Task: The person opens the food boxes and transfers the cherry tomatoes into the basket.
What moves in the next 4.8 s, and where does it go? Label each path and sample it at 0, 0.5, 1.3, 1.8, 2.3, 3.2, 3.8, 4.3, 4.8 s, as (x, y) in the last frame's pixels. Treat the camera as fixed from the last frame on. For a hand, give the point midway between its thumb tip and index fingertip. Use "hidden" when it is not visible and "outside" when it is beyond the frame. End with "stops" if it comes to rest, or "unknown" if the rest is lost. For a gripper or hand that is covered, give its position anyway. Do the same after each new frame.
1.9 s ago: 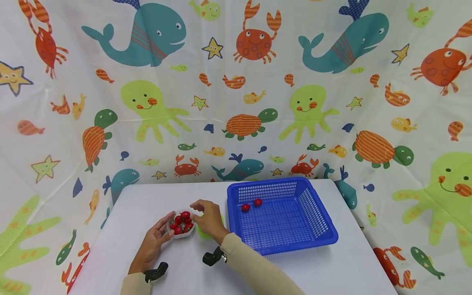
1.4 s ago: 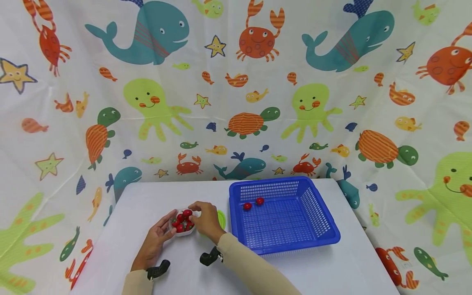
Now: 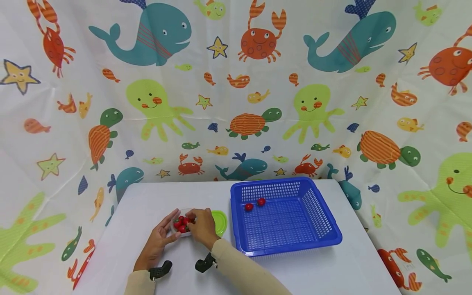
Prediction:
red cherry tomato: (188, 220) (187, 220) (190, 216) (188, 213) (190, 208) (203, 199) (214, 199) (225, 199) (236, 200)
right hand: (181, 220) (178, 222) (180, 218) (181, 212) (184, 206) (199, 198) (211, 199) (221, 199) (233, 200)

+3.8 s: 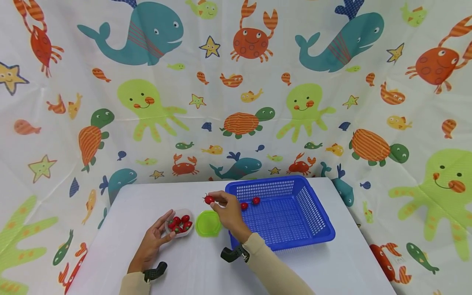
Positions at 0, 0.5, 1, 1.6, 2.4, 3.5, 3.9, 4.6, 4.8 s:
red cherry tomato: (209, 199) (219, 198) (230, 199) (240, 201) (249, 205) (251, 212) stops
right hand: (205, 198) (216, 199) (228, 200) (238, 201) (246, 206) (247, 202) (233, 195) (204, 198) (197, 201)

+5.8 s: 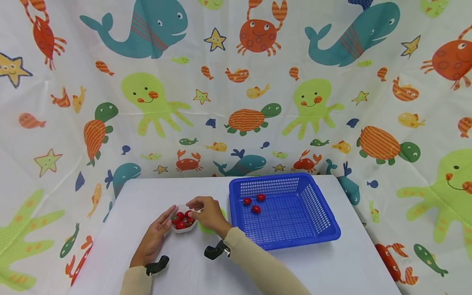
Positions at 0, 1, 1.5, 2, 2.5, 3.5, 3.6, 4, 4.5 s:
right hand: (182, 210) (176, 224) (179, 220) (178, 221) (176, 223) stops

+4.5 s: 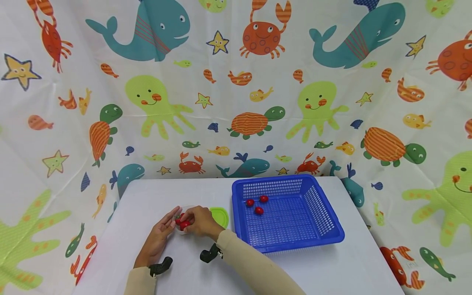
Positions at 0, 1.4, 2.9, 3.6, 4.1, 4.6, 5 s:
red cherry tomato: (186, 221) (197, 210) (233, 195) (255, 194) (263, 197) (266, 201) (268, 203)
right hand: (177, 227) (190, 210) (227, 196) (252, 195) (259, 198) (263, 203) (264, 206)

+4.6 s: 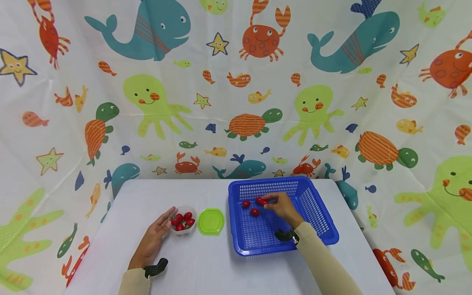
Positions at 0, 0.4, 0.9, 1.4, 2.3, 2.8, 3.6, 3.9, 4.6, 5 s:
red cherry tomato: (263, 202) (264, 204) (263, 207) (261, 210) stops
right hand: (260, 204) (260, 206) (258, 209) (259, 208) (222, 193) (200, 199) (180, 212) (179, 213) (175, 220) (173, 222)

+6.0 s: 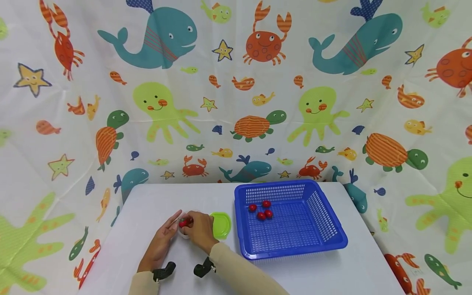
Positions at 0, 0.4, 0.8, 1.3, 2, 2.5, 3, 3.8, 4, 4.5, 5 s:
red cherry tomato: (183, 224) (187, 219) (192, 212) (202, 205) (225, 195) (245, 192) (260, 194) (269, 198) (271, 199) (274, 203) (275, 205)
right hand: (176, 223) (181, 218) (186, 212) (197, 204) (220, 195) (240, 192) (256, 195) (266, 200) (268, 201) (270, 206) (272, 207)

